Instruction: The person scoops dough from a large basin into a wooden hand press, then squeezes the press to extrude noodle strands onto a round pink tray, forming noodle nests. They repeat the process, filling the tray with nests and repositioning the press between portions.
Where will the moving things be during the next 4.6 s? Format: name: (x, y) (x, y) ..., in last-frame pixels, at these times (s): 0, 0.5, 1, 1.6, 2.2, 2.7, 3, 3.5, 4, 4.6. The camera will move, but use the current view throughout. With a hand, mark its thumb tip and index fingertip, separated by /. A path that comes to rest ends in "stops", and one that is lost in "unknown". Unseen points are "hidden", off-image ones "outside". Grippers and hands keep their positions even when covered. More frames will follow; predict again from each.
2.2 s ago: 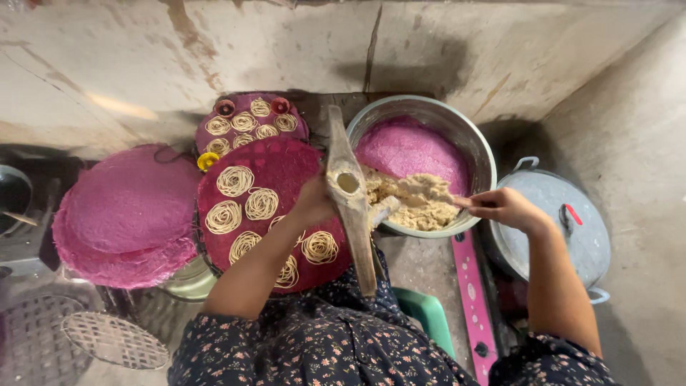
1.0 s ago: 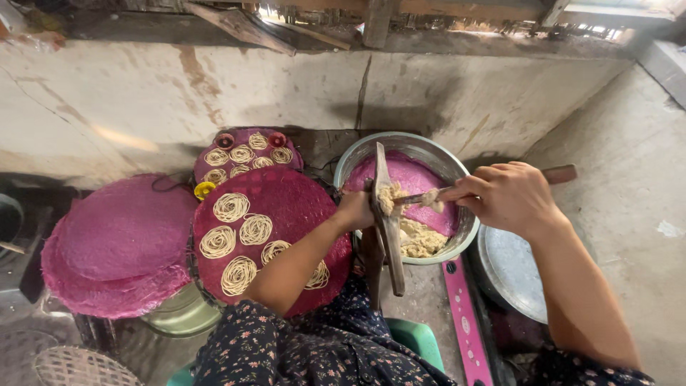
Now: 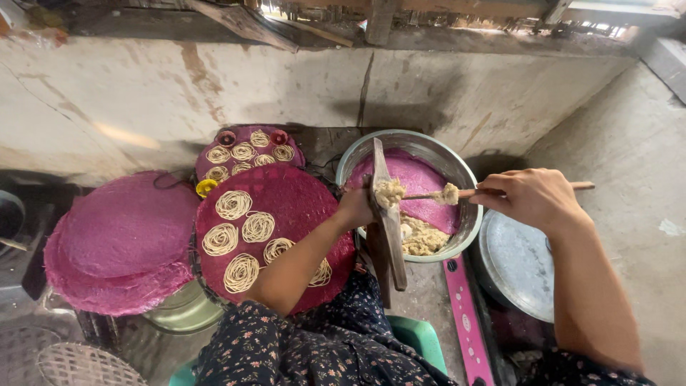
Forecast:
wooden press barrel with handles: (386, 204) (392, 214) (395, 199) (374, 201) (337, 182) (288, 212) (293, 239) (309, 257) (251, 288) (161, 337)
wooden press plunger with handles: (379, 255) (379, 267) (405, 263) (387, 254) (369, 236) (359, 246) (360, 223) (328, 246) (151, 305) (83, 349)
wooden spatula: (488, 192) (479, 197) (412, 198) (423, 223) (450, 221) (417, 257) stops
round tray with dark pink liner: (273, 239) (273, 239) (273, 239) (273, 239) (273, 239) (273, 239) (273, 239) (273, 239) (292, 238) (291, 235)
left hand: (384, 212)/(379, 194) (387, 219)/(386, 204) (391, 204)/(390, 190) (379, 192)/(381, 180) (348, 178)/(350, 174) (310, 234)/(316, 180) (298, 256)/(306, 228) (315, 279)/(312, 261) (183, 315)/(177, 269) (147, 329)/(142, 283)
right hand: (473, 201)/(484, 192) (422, 212)/(428, 202) (422, 214)/(427, 211) (420, 224)/(430, 218) (441, 229)/(452, 223) (399, 247)/(344, 231) (349, 260)/(367, 189) (322, 298)/(332, 234) (369, 237)/(366, 239) (370, 255)/(358, 259)

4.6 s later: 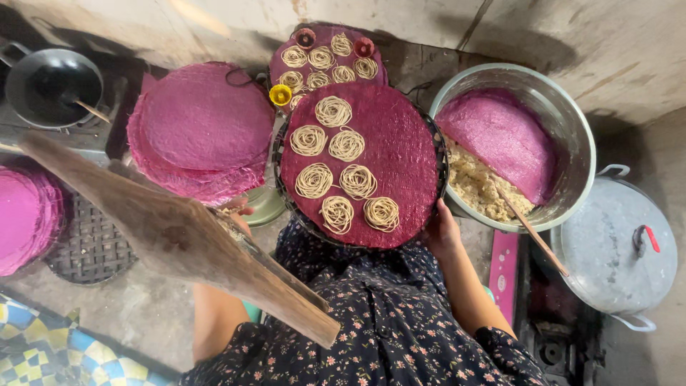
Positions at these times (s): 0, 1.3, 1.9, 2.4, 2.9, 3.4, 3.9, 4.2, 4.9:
wooden press barrel with handles: (244, 241) (421, 195) (456, 227) (443, 223) (448, 224) (435, 224) (444, 226) (451, 214) (366, 173)
wooden press plunger with handles: (182, 238) (478, 200) (520, 221) (478, 213) (490, 226) (477, 231) (483, 241) (490, 229) (406, 197)
round tray with dark pink liner: (361, 164) (354, 178) stops
left hand: (235, 233)/(228, 187) (414, 219)/(424, 193) (459, 158)/(490, 89) (394, 100)/(429, 112) (394, 89)/(431, 112) (378, 90)/(413, 120) (454, 204)/(458, 201) (437, 197)/(426, 207) (400, 219)/(402, 166)
right hand: (439, 203)/(424, 203) (497, 284)/(438, 229) (568, 290)/(475, 259) (516, 270)/(473, 250) (532, 290)/(498, 270) (517, 302)/(487, 277) (512, 313)/(490, 284) (507, 296)/(492, 268) (441, 270)/(423, 233)

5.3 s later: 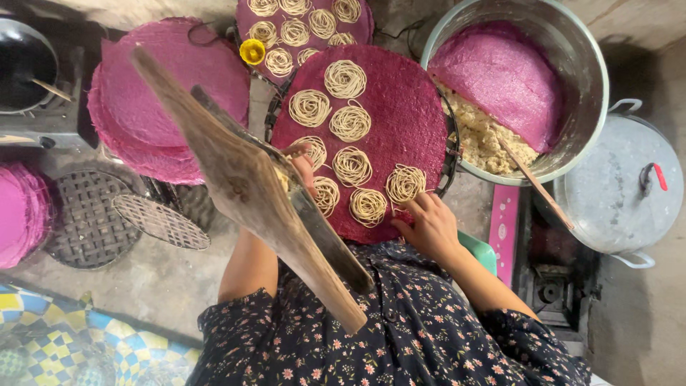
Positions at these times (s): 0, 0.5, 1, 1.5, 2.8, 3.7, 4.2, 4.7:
wooden press barrel with handles: (295, 193) (296, 198) (314, 198) (332, 119) (426, 112) (419, 129) (414, 119) (457, 109)
wooden press plunger with handles: (244, 188) (243, 191) (267, 192) (373, 128) (460, 102) (460, 140) (454, 132) (497, 112)
left hand: (277, 182)/(290, 136) (258, 178)/(272, 137) (270, 173)/(284, 136) (366, 162)/(361, 125) outside (346, 23)/(391, 18) (422, 126)/(418, 132) (410, 90)/(409, 82)
right hand: (395, 222)/(403, 210) (437, 201)/(441, 198) (428, 202)/(431, 199) (502, 157)/(492, 142) (507, 145)/(490, 156) (505, 183)/(489, 182) (496, 177)/(480, 171) (520, 166)/(499, 159)

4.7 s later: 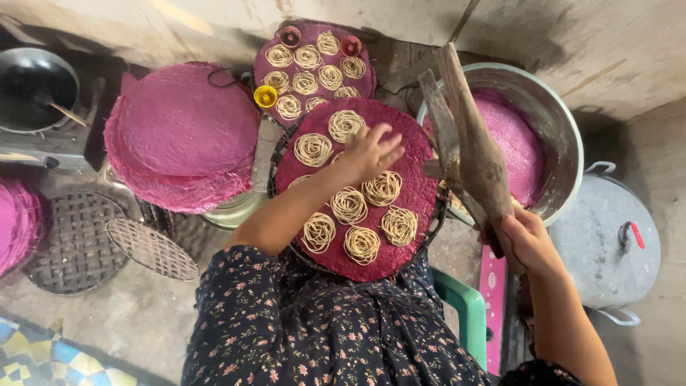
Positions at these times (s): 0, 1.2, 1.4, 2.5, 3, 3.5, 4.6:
wooden press barrel with handles: (446, 161) (428, 159) (435, 162) (437, 169) (467, 141) (405, 125) (390, 119)
wooden press plunger with handles: (482, 166) (455, 160) (467, 168) (465, 175) (493, 149) (426, 118) (409, 110)
left hand: (403, 141)/(403, 133) (365, 34)/(410, 24) (377, 44)/(422, 38) (441, 173)/(437, 177) (425, 149)/(419, 138) (330, 10)/outside outside
right hand: (504, 217)/(486, 209) (492, 197)/(484, 211) (507, 205)/(498, 209) (499, 216)/(486, 206) (517, 195)/(500, 194) (458, 146)/(446, 166) (449, 143)/(446, 140)

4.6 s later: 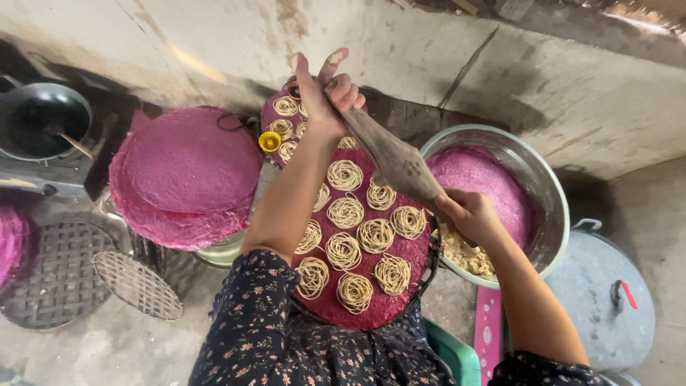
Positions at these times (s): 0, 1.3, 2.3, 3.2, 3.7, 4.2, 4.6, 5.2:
wooden press barrel with handles: (386, 174) (456, 178) hidden hidden hidden hidden hidden hidden
wooden press plunger with handles: (403, 166) (478, 176) (486, 206) (554, 218) (516, 216) (522, 241) (516, 262) (516, 256)
round pink sheet: (191, 163) (191, 163) (191, 163) (195, 158) (133, 120) (320, 66) (374, 173) (357, 222)
left hand: (299, 57)/(344, 55) (396, 187)/(389, 173) (219, 202)/(217, 195) (184, 188)/(175, 193) (136, 104)/(93, 94) (336, 13)/outside (287, 140)/(275, 86) (286, 249)/(280, 213)
right hand: (440, 198)/(437, 195) (492, 218)/(480, 225) (478, 243)/(499, 240) (519, 192)/(523, 186) (500, 227)/(499, 220) (514, 280)/(514, 272) (509, 305)/(509, 297) (505, 302)/(510, 290)

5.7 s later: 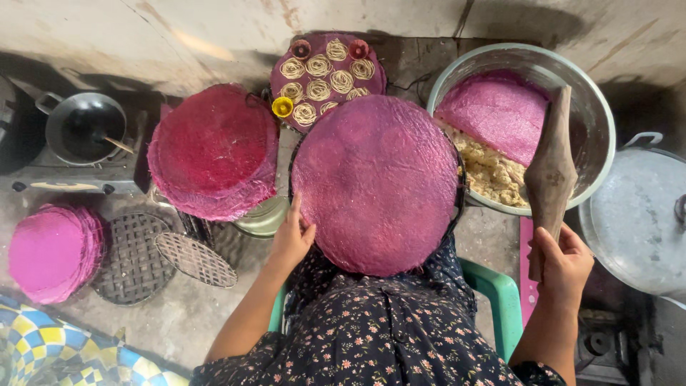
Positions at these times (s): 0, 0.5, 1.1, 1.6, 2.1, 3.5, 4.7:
wooden press barrel with handles: hidden (396, 138) (440, 192) (429, 153) (388, 138) (431, 163) (479, 123)
wooden press plunger with handles: (551, 177) (419, 131) (478, 179) (636, 207) (508, 149) (455, 198) (486, 196)
wooden spatula: (514, 188) (514, 188) (514, 188) (514, 188) (554, 220) (594, 165) outside
left hand: (315, 226)/(296, 192) (409, 160)/(397, 122) (426, 190)/(424, 182) (431, 171)/(428, 149) (437, 152)/(434, 130) (442, 181)/(444, 151) (475, 121)/(475, 107)
right hand: (540, 231)/(546, 218) (454, 202)/(447, 187) (454, 192)/(472, 158) (673, 174)/outside (512, 193)/(524, 180) (602, 172)/(603, 173) (655, 106)/(680, 95)

